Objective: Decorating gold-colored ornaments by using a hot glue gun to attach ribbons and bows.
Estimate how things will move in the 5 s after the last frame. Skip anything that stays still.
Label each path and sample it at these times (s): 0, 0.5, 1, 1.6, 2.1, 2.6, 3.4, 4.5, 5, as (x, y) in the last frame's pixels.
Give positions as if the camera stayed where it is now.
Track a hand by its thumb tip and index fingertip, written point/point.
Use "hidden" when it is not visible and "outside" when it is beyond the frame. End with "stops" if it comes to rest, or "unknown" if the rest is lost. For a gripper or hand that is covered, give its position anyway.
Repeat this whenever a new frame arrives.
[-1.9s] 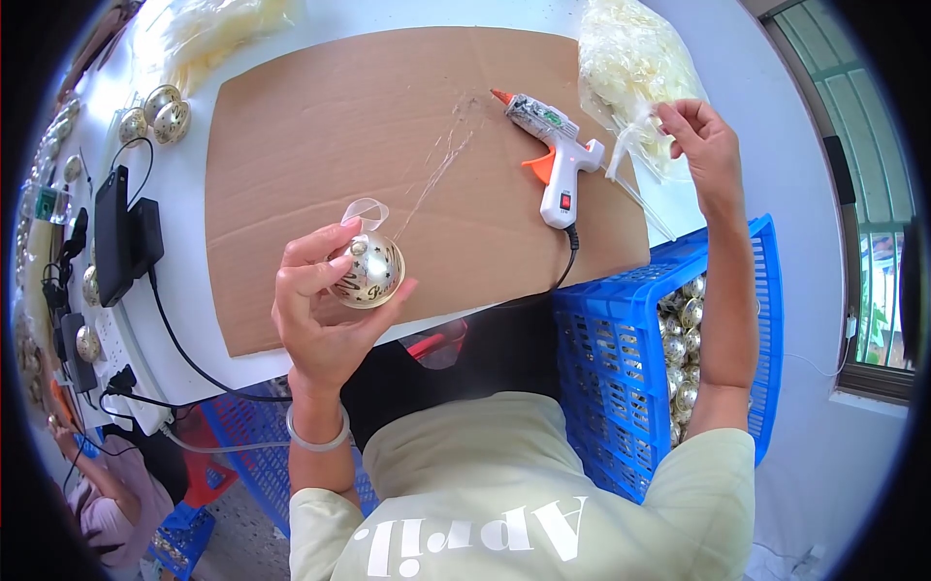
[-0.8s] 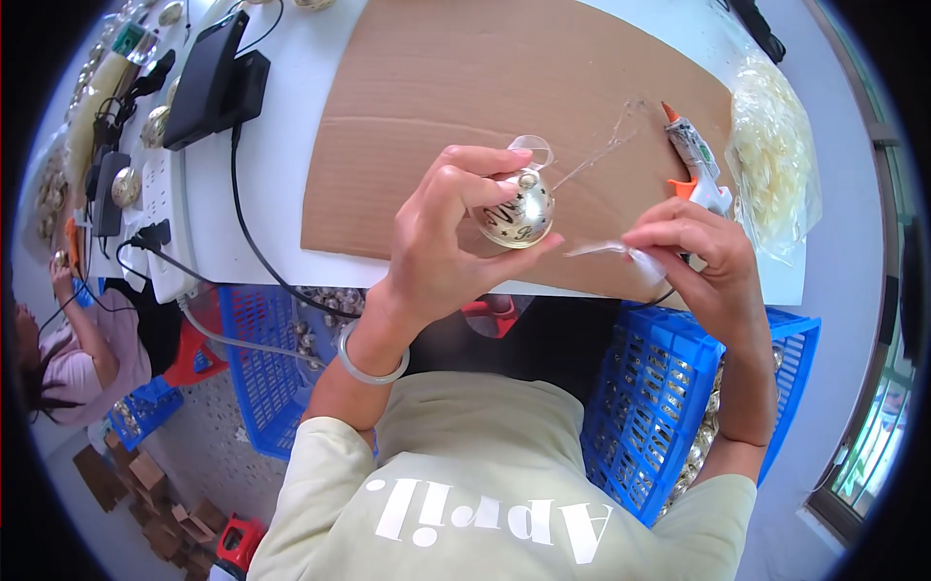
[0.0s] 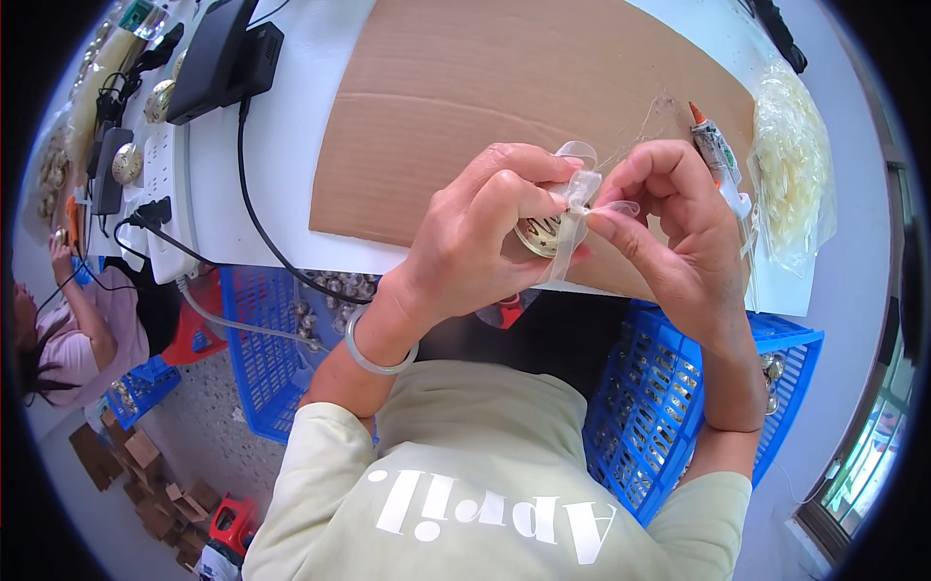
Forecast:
gold ball ornament: (548, 224) (546, 225) (542, 221) (540, 222) (540, 224) (526, 224) (361, 309) hidden hidden
sheer cream ribbon bow: (579, 212) (574, 203) (574, 201) (570, 198) (572, 199) (556, 197) (352, 293) hidden hidden
sheer cream ribbon bow: (749, 237) (749, 237) (749, 237) (749, 237) (749, 237) (749, 237) (749, 237) (818, 219) hidden
left hand: (580, 242)/(546, 205) (583, 243)/(544, 204) (575, 228)/(541, 197) (578, 240)/(542, 197) (569, 236)/(541, 200) (562, 241)/(527, 201) (380, 312)/(340, 307) (512, 362)/(512, 332) (572, 367)/(591, 341)
right hand: (594, 224)/(614, 184) (583, 217)/(615, 172) (614, 244)/(583, 213) (610, 239)/(580, 208) (612, 240)/(583, 211) (598, 236)/(564, 206) (727, 366)/(738, 356) (824, 223)/(832, 221) (725, 321)/(726, 314)

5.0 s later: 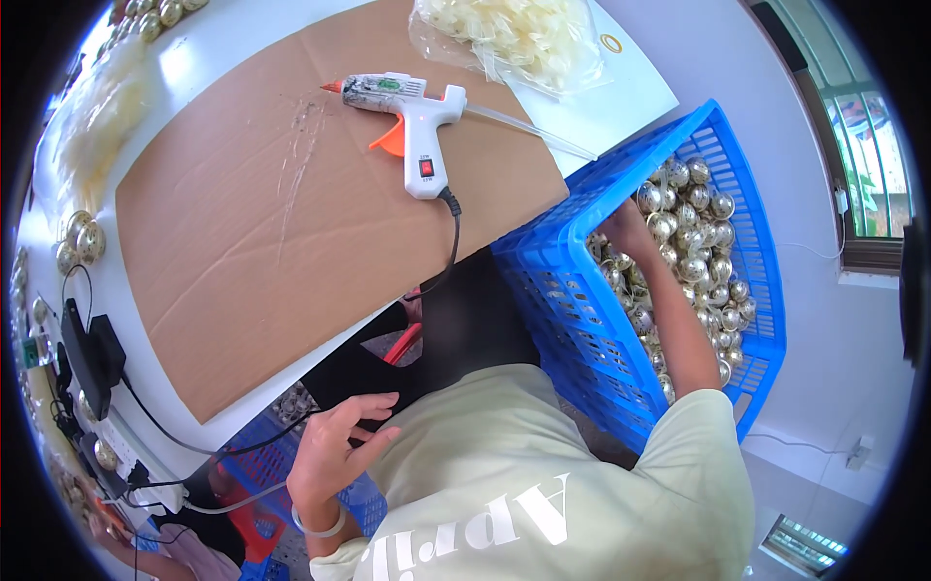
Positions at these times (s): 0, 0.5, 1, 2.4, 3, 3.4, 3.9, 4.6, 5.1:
gold ball ornament: hidden (690, 216) (228, 398) (218, 416) (242, 423) (244, 424) (275, 418) (204, 371) (203, 382)
left hand: (388, 430)/(385, 400) (357, 428)/(358, 410) (254, 438)/(188, 356) (256, 426)/(199, 381) (285, 424)/(234, 391) (293, 431)/(238, 394) (321, 436)/(251, 393) (238, 377)/(182, 355) (232, 388)/(184, 366)
right hand: (595, 210)/(593, 201) (715, 198)/(687, 193) (212, 368)/(220, 357) (248, 430)/(238, 411) (284, 442)/(278, 416) (255, 399)/(246, 382) (226, 313)/(221, 309) (346, 205)/(416, 184) (260, 320)/(284, 208)

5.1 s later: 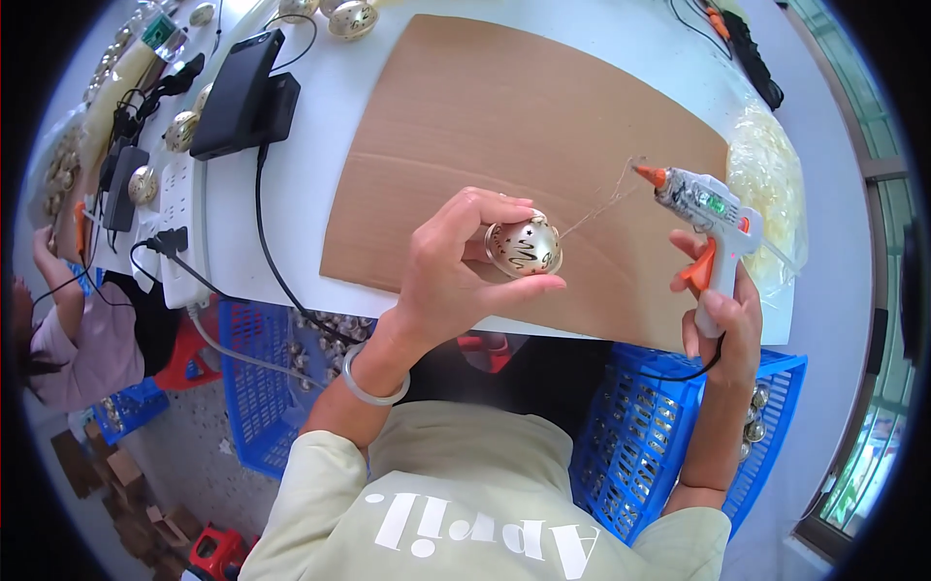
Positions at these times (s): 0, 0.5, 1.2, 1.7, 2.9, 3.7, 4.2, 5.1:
white hot glue gun: (723, 221) (661, 251) (652, 257) (651, 255) (651, 270) (718, 227) (702, 216) (702, 216)
gold ball ornament: (524, 244) (520, 242) (520, 244) (520, 243) (517, 242) (594, 235) (576, 227) (574, 231)
left hand: (553, 277)/(525, 214) (549, 277)/(521, 212) (542, 278)/(521, 209) (540, 277)/(521, 211) (538, 275)/(517, 208) (603, 266)/(590, 200) (585, 258)/(573, 192) (585, 259)/(572, 193)
right hand: (714, 286)/(701, 230) (655, 301)/(637, 268) (640, 306)/(630, 278) (633, 308)/(630, 276) (630, 315)/(643, 274) (740, 264)/(721, 269) (761, 260)/(760, 257) (761, 257)/(763, 259)

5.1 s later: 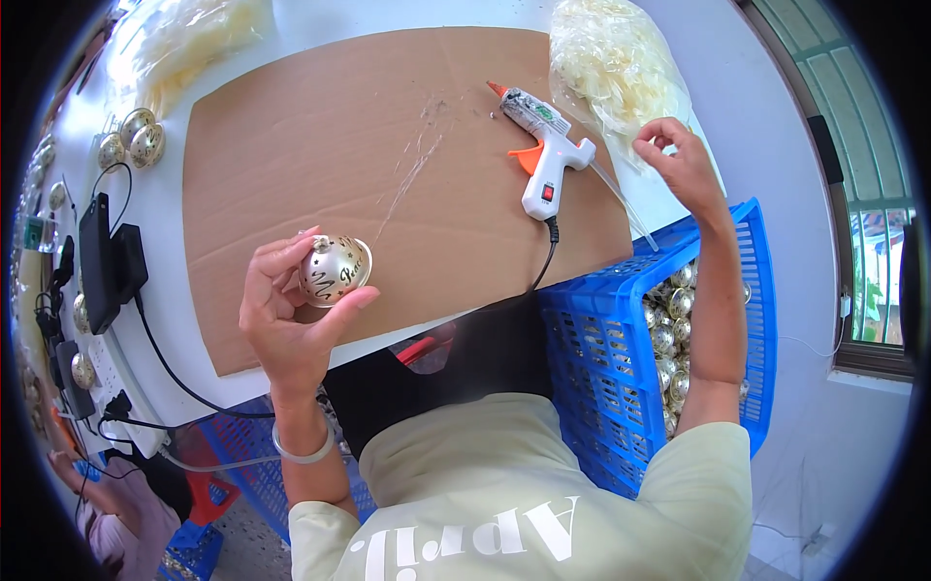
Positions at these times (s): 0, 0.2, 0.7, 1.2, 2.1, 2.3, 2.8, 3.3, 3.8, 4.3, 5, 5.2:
gold ball ornament: (335, 270) (327, 274) (300, 310) (294, 324) (309, 317) (302, 317) (300, 320) (303, 320) (313, 375) (297, 401) hidden hidden
sheer cream ribbon bow: (634, 150) (631, 139) (408, 341) (301, 330) (311, 288) (299, 295) (297, 297) (301, 294) (285, 368) hidden hidden hidden
gold ball ornament: hidden hidden hidden hidden hidden hidden hidden hidden hidden (683, 270) (429, 271) (297, 346)
left hand: (368, 286)/(311, 237) (360, 289)/(305, 242) (335, 326)/(274, 282) (338, 341)/(280, 301) (349, 334)/(286, 301) (341, 330)/(279, 303) (336, 332)/(277, 304) (342, 334)/(281, 302) (349, 401)/(253, 368) (313, 390)/(286, 391) (346, 439)/(307, 380) (346, 388)/(260, 294)
right hand: (637, 141)/(642, 142) (645, 119)/(642, 116) (435, 342)/(396, 303) (318, 324)/(287, 279) (341, 301)/(300, 312) (355, 310)/(290, 312) (345, 338)/(291, 311) (354, 307)/(292, 308) (747, 258)/(758, 248) (670, 271)/(684, 255) (448, 293)/(415, 192) (296, 366)/(290, 282)

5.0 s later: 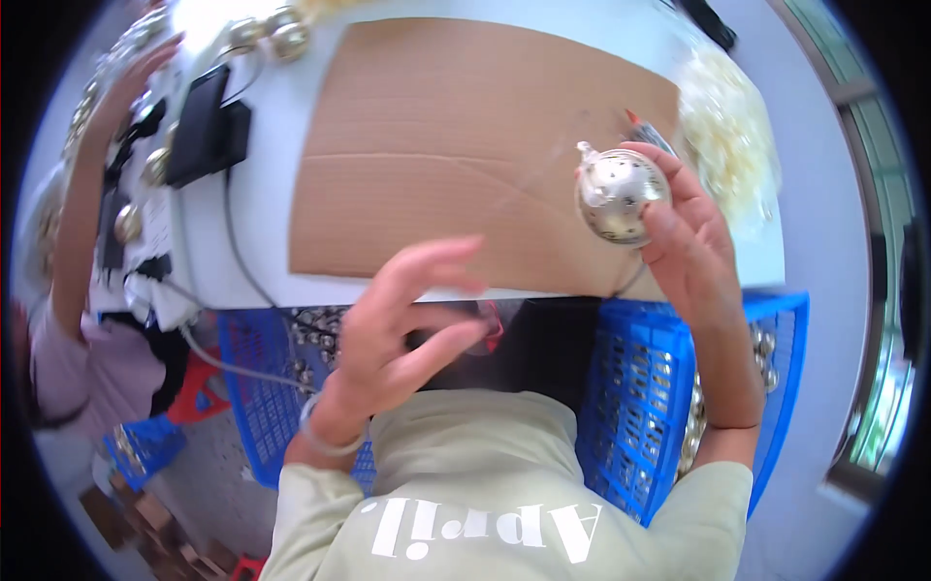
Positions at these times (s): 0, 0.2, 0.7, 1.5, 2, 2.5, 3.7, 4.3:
white hot glue gun: (655, 142) (655, 142) (655, 142) (655, 142) (655, 142) (655, 142) (655, 142) (659, 161)
gold ball ornament: (623, 196) (495, 209) (461, 183) (451, 179) (457, 184) (476, 186) (507, 234) (457, 203)
left hand: (465, 327)/(462, 255) (527, 257)/(476, 157) (482, 209)/(455, 135) (490, 209)/(436, 131) (488, 212)/(463, 144) (509, 217)/(486, 159) (535, 279)/(512, 202) (506, 220)/(447, 174)
right hand: (649, 205)/(620, 147) (512, 211)/(506, 161) (479, 189)/(483, 168) (525, 158)/(520, 155) (532, 171)/(527, 166) (565, 169)/(558, 149) (522, 180)/(518, 185) (643, 186)/(663, 197)

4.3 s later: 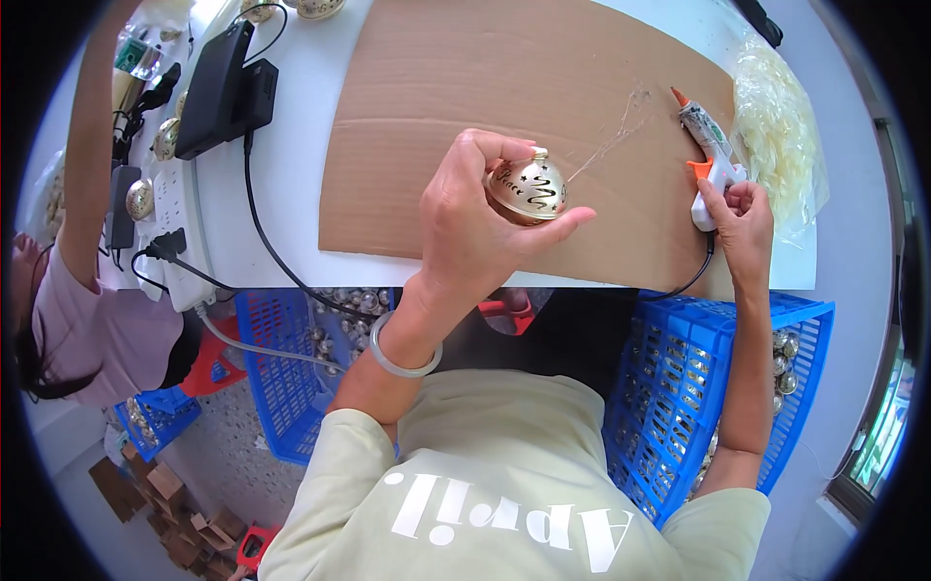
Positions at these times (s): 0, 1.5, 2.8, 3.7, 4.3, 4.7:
white hot glue gun: (714, 151) (676, 204) (673, 207) (707, 151) (689, 151) (689, 151)
gold ball ornament: (527, 189) (533, 189) (531, 188) (583, 169) stops
left hand: (580, 212)/(517, 154) (583, 217)/(531, 153) (571, 214)/(532, 149) (612, 199)/(579, 129) stops
right hand: (706, 180)/(722, 192) (663, 247)/(650, 235) (656, 253)/(646, 236) (770, 179)/(741, 184) (776, 166)/(779, 164) (763, 160)/(766, 160)

